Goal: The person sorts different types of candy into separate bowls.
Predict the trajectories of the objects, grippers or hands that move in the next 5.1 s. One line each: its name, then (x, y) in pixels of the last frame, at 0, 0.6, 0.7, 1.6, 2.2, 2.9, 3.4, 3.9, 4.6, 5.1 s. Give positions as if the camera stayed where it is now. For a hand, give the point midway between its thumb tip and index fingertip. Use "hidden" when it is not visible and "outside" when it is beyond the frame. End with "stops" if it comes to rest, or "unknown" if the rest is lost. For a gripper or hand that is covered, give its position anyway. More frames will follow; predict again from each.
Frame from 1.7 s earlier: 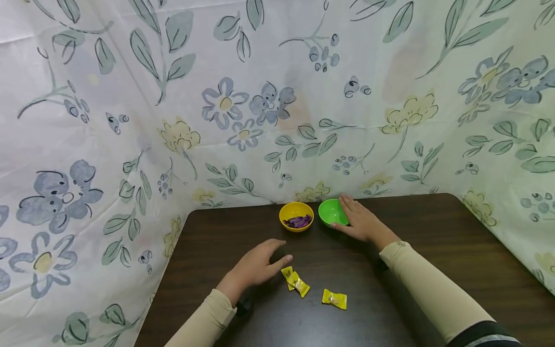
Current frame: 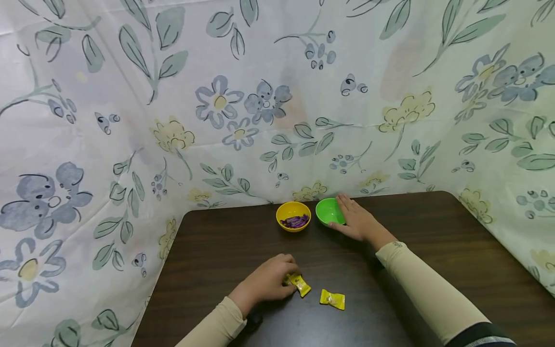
yellow wrapped candy: (300, 284) (307, 285) (309, 286) (307, 270) (303, 247) (306, 230) (309, 221) (315, 216) (331, 221) (331, 221)
left hand: (299, 283) (308, 287) (308, 288) (307, 272) (303, 251) (306, 234) (308, 226) (315, 220) (318, 221) (311, 232)

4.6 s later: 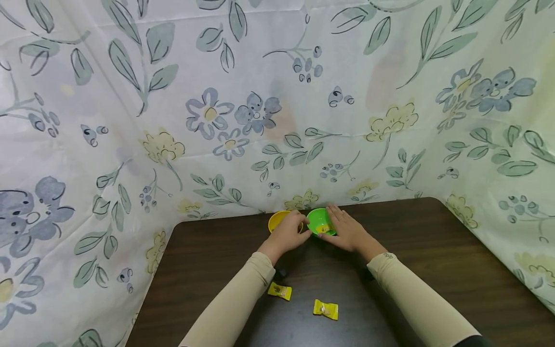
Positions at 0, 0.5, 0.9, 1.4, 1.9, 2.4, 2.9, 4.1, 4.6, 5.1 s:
yellow wrapped candy: (279, 291) (279, 291) (279, 291) (279, 291) (279, 291) (280, 291) (279, 291) (293, 279) (299, 273) (303, 259)
left hand: (310, 229) (302, 240) (295, 252) (285, 266) (284, 278) (282, 289) (283, 294) (296, 282) (302, 277) (305, 263)

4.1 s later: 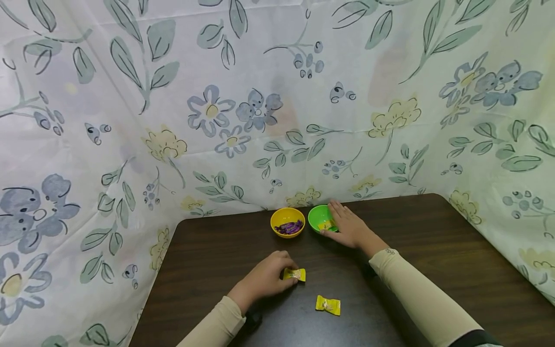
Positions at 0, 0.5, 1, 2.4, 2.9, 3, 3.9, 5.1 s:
yellow wrapped candy: (295, 275) (301, 269) (305, 255) (308, 224) (311, 221) (312, 220) (319, 227) (319, 227)
left hand: (298, 279) (304, 274) (307, 259) (309, 227) (313, 223) (314, 221) (311, 231) (317, 281)

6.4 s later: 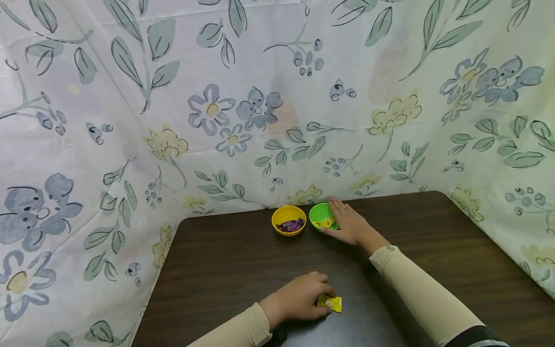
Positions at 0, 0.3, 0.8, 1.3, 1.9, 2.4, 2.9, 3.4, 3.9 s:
yellow wrapped candy: (330, 303) (331, 303) (328, 293) (316, 277) (310, 255) (311, 248) (311, 236) (310, 224) (316, 215)
left hand: (333, 307) (334, 307) (330, 297) (318, 280) (312, 259) (313, 251) (313, 239) (313, 226) (319, 216)

